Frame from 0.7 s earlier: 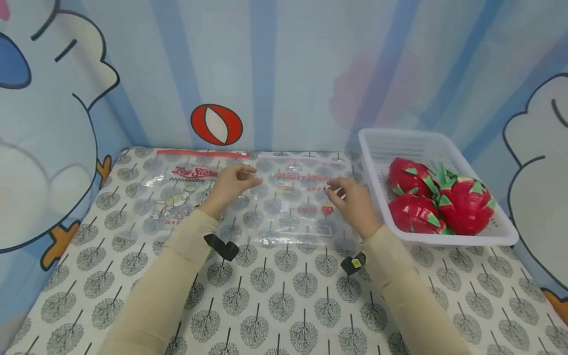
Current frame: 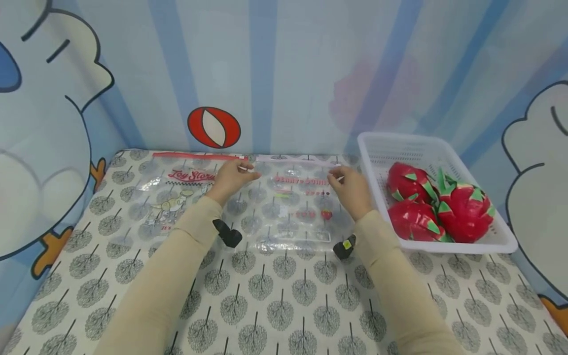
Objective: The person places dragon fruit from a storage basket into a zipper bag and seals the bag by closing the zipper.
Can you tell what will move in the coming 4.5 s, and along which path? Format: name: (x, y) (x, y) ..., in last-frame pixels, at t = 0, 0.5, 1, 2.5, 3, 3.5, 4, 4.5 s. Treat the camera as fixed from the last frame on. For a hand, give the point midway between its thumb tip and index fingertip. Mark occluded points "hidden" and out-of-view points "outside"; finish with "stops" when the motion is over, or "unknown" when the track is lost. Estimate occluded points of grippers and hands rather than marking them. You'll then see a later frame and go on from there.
left hand: (258, 173) (259, 169) (259, 167) (259, 168) (256, 165) (253, 157) (250, 153) (246, 150)
right hand: (324, 174) (327, 167) (330, 165) (339, 175) (338, 174) (336, 165) (334, 161) (332, 154)

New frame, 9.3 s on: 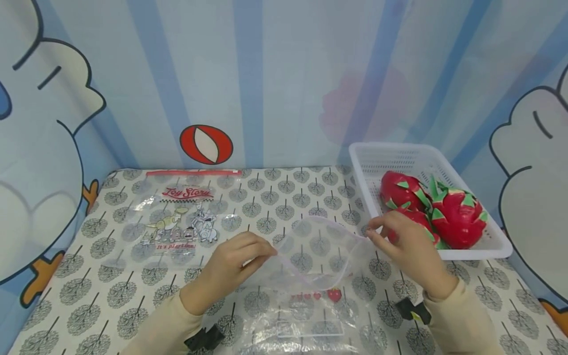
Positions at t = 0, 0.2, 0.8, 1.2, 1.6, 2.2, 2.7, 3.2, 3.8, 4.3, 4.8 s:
clear bag with pink zipper: (308, 284) (307, 284) (305, 289) (303, 289) (304, 276) (306, 237) (297, 275) (292, 274) (293, 267) stops
left hand: (274, 248) (274, 248) (279, 253) (277, 253) (276, 251) (273, 238) (281, 236) (275, 234) (276, 229) stops
right hand: (360, 228) (353, 230) (324, 252) (322, 263) (315, 251) (309, 235) (305, 250) (297, 244) (300, 246) stops

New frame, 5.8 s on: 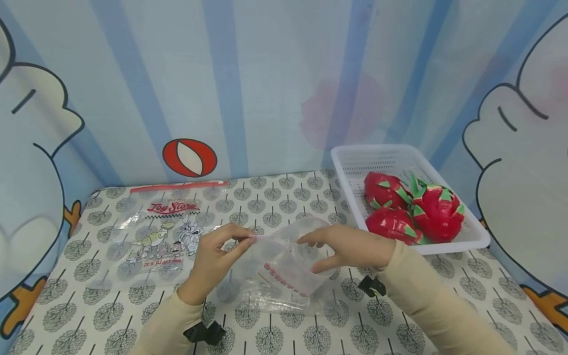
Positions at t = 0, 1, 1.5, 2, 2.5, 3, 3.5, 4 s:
right hand: (302, 251) (350, 213) (366, 203) (392, 188) (406, 188) (419, 195) (420, 201) (418, 205)

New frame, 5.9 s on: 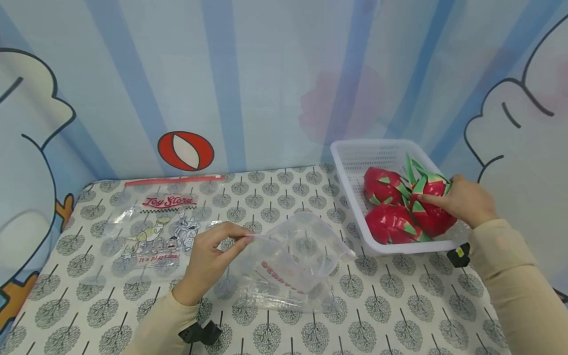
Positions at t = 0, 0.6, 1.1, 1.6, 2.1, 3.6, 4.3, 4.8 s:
red dragon fruit with green leaves: (435, 206) (436, 204) (437, 195) (442, 192) (432, 185) (373, 194) (341, 213) (326, 227)
right hand: (421, 193) (420, 191) (422, 185) (428, 179) (423, 170) (373, 184) (346, 202) (331, 217)

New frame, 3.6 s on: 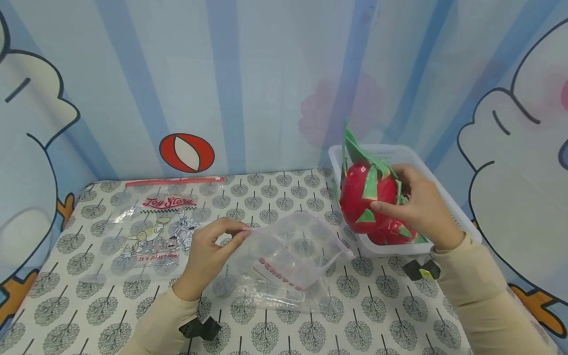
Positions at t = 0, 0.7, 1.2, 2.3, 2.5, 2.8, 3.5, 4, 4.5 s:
clear bag with pink zipper: (288, 261) (285, 262) (282, 265) (277, 268) (276, 267) stops
red dragon fruit with green leaves: (368, 196) (338, 214) (323, 228) (305, 240) (303, 242) (302, 244) (300, 249) stops
right hand: (369, 187) (343, 203) (328, 218) (308, 234) (305, 235) (305, 237) (303, 243) (297, 241) (297, 242)

